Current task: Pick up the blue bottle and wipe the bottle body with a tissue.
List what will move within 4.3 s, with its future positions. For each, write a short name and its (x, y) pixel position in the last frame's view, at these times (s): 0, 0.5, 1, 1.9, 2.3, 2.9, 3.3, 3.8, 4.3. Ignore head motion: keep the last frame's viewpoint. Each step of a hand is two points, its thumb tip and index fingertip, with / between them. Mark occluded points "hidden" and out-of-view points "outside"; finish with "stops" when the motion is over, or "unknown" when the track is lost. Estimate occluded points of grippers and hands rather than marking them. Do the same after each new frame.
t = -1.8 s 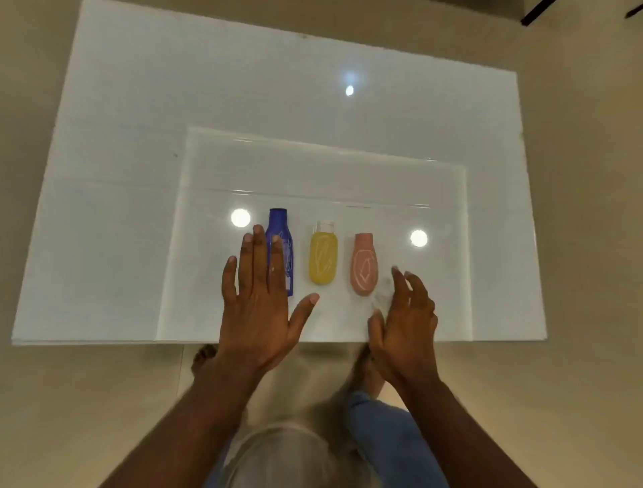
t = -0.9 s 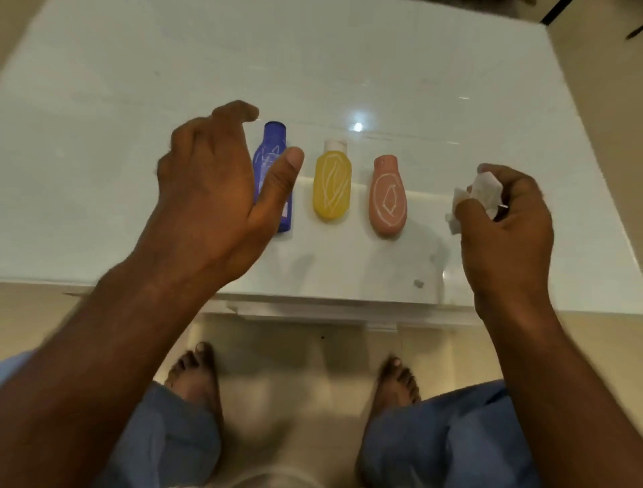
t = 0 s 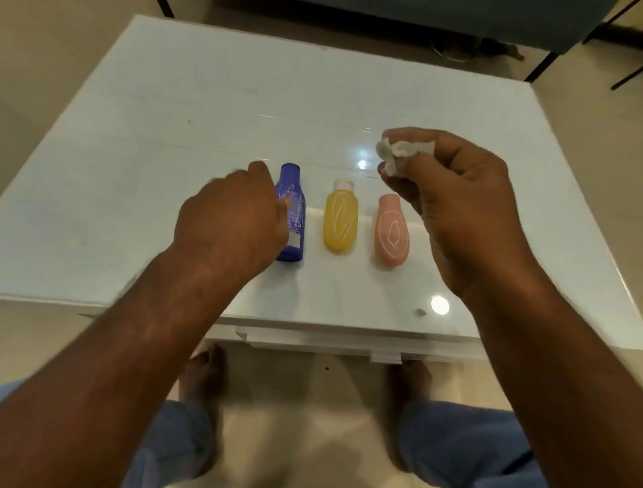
blue lotion bottle: (292, 212) (292, 212) (291, 212) (342, 204) (336, 206) (339, 200) (341, 204) (335, 182) (349, 206)
crumpled white tissue: (401, 155) (395, 136) (381, 173) (372, 180) (359, 181) (375, 184) (377, 183) (353, 206) (374, 186)
left hand: (282, 201)/(254, 178) (288, 205)/(263, 177) (300, 229)/(267, 203) (317, 153)/(358, 201) (308, 149)/(370, 204) (308, 146)/(358, 195) (307, 147)/(361, 203) (305, 139)/(355, 194) (318, 152)/(360, 202)
right hand: (399, 162)/(390, 146) (407, 135)/(398, 129) (382, 185)/(385, 144) (369, 183)/(369, 160) (358, 184)/(356, 166) (364, 183)/(364, 169) (368, 182)/(368, 171) (344, 206)/(337, 191) (362, 182)/(356, 170)

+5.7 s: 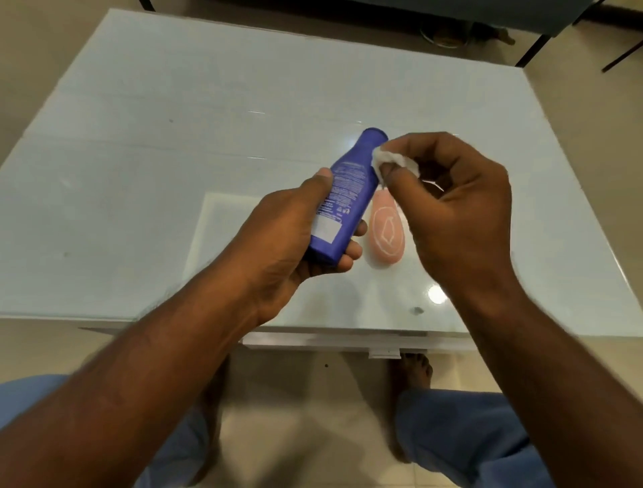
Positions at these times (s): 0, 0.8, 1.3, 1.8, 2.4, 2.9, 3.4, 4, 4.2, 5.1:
blue lotion bottle: (345, 197) (340, 197) (331, 191) (324, 180) (358, 200) (341, 201) (341, 183) (331, 183) (343, 196) (328, 182)
crumpled white tissue: (393, 163) (383, 176) (359, 202) (350, 214) (398, 169) (354, 189) (367, 178) (354, 203) (368, 187) (345, 220)
left hand: (322, 172)/(348, 199) (319, 172)/(343, 197) (312, 168)/(337, 190) (302, 158)/(320, 177) (351, 182)/(355, 196) (328, 173)/(340, 191) (331, 184)/(340, 189) (320, 181)/(336, 198) (331, 188)/(347, 208) (313, 178)/(320, 186)
right hand: (389, 161)/(389, 155) (375, 173)/(378, 169) (351, 196)/(358, 191) (336, 204)/(346, 197) (390, 165)/(395, 160) (360, 188)/(359, 178) (365, 173)/(374, 157) (353, 197)/(358, 180) (364, 186)/(368, 172) (339, 214)/(339, 199)

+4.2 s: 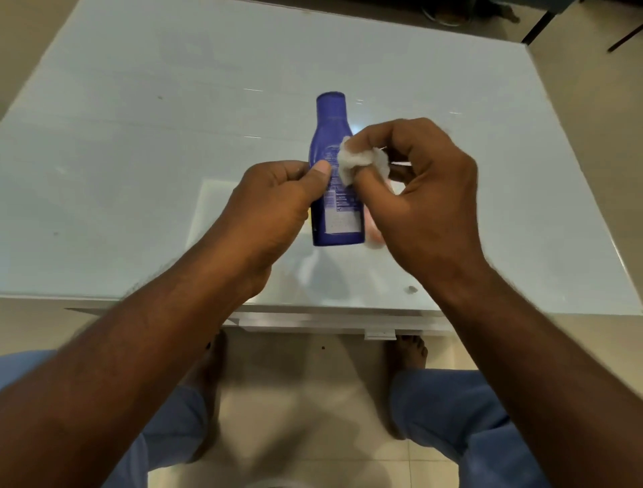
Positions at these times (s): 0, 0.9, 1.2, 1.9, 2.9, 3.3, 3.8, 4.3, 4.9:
blue lotion bottle: (335, 171) (319, 157) (324, 171) (331, 172) (356, 170) (365, 170) (331, 153) (320, 148) (323, 152)
crumpled white tissue: (360, 161) (337, 196) (349, 180) (364, 153) (366, 112) (381, 105) (349, 127) (342, 142) (340, 125)
left hand: (322, 163)/(339, 185) (304, 153)/(311, 162) (316, 161)/(334, 183) (315, 158)/(328, 169) (339, 162)/(352, 179) (347, 172)/(356, 188) (321, 146)/(337, 164) (308, 135)/(325, 159) (324, 154)/(336, 177)
right hand: (356, 160)/(361, 146) (330, 189)/(330, 174) (350, 175)/(345, 163) (357, 155)/(358, 136) (378, 130)/(374, 115) (383, 129)/(382, 106) (371, 139)/(369, 120) (363, 146)/(353, 132) (345, 154)/(350, 117)

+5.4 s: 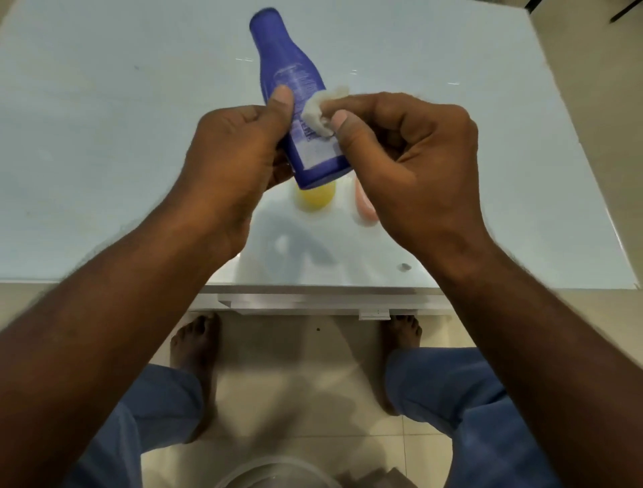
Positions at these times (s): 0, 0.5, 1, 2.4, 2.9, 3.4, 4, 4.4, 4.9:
blue lotion bottle: (297, 102) (314, 114) (330, 124) (316, 117) (304, 112) (302, 110) (311, 111) (297, 101) (292, 95)
crumpled white tissue: (320, 110) (325, 99) (339, 87) (325, 89) (318, 104) (319, 109) (318, 88) (312, 94) (310, 98)
left hand: (284, 93)/(309, 115) (299, 106)/(321, 137) (327, 126)/(337, 160) (300, 102)/(315, 131) (287, 95)/(305, 119) (286, 94)/(303, 117) (294, 96)/(312, 114) (281, 84)/(296, 97) (282, 86)/(294, 99)
right hand: (351, 112)/(343, 99) (352, 110)/(345, 91) (352, 108)/(354, 70) (352, 107)/(346, 85) (346, 106)/(334, 100) (348, 108)/(336, 101) (344, 104)/(336, 80) (345, 106)/(336, 86) (342, 111)/(334, 89)

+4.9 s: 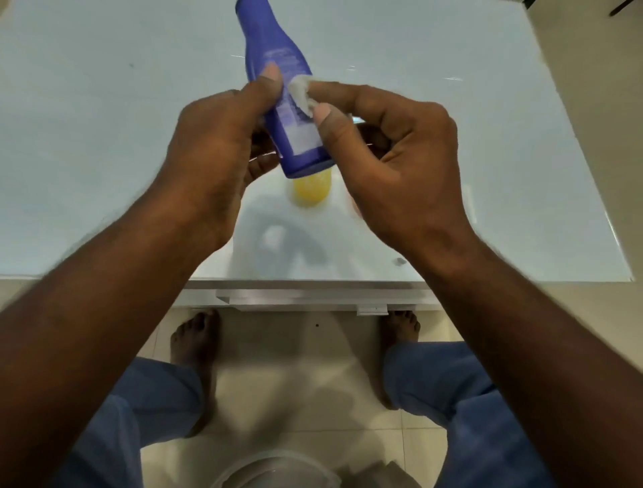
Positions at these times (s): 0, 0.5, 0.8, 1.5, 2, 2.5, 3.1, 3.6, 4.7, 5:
blue lotion bottle: (284, 91) (300, 71) (302, 112) (316, 107) (289, 94) (292, 109) (288, 106) (303, 95) (315, 100) (319, 121)
crumpled white tissue: (302, 94) (325, 70) (342, 89) (349, 105) (318, 158) (310, 138) (290, 165) (283, 185) (306, 144) (345, 115)
left hand: (274, 82)/(286, 94) (258, 82)/(297, 96) (298, 91)/(313, 109) (313, 118)/(328, 126) (280, 98)/(298, 113) (289, 104)/(304, 112) (207, 55)/(308, 123) (267, 82)/(302, 119) (259, 63)/(303, 99) (278, 81)/(304, 117)
right hand: (334, 106)/(326, 85) (335, 105)/(344, 62) (348, 104)/(354, 58) (374, 99)/(361, 85) (316, 147)/(325, 139) (325, 142)/(325, 124) (291, 163)/(295, 152) (283, 180)/(285, 168) (313, 146)/(320, 128) (353, 118)/(355, 110)

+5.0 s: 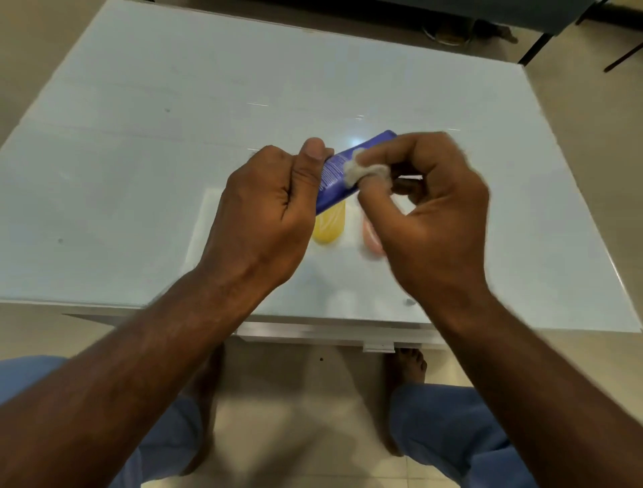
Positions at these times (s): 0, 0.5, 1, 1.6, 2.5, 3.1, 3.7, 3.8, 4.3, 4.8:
blue lotion bottle: (339, 175) (330, 223) (349, 204) (332, 193) (329, 209) (318, 204) (303, 196) (289, 187) (270, 194) (264, 193)
crumpled white tissue: (363, 171) (328, 182) (379, 160) (368, 162) (352, 177) (338, 185) (312, 216) (291, 249) (323, 203) (304, 218)
left hand: (306, 143)/(324, 170) (311, 176)/(329, 196) (340, 186)/(349, 190) (326, 155)/(327, 171) (303, 146)/(349, 183) (325, 157)/(336, 179) (320, 158)/(325, 183) (297, 145)/(305, 176) (262, 178)/(281, 174) (261, 173)/(274, 173)
right hand: (370, 174)/(372, 168) (342, 182)/(337, 167) (382, 157)/(381, 147) (375, 160)/(376, 145) (368, 170)/(361, 162) (350, 183)/(352, 171) (328, 213)/(324, 202) (300, 243)/(294, 238) (341, 191)/(335, 179) (334, 225)/(316, 226)

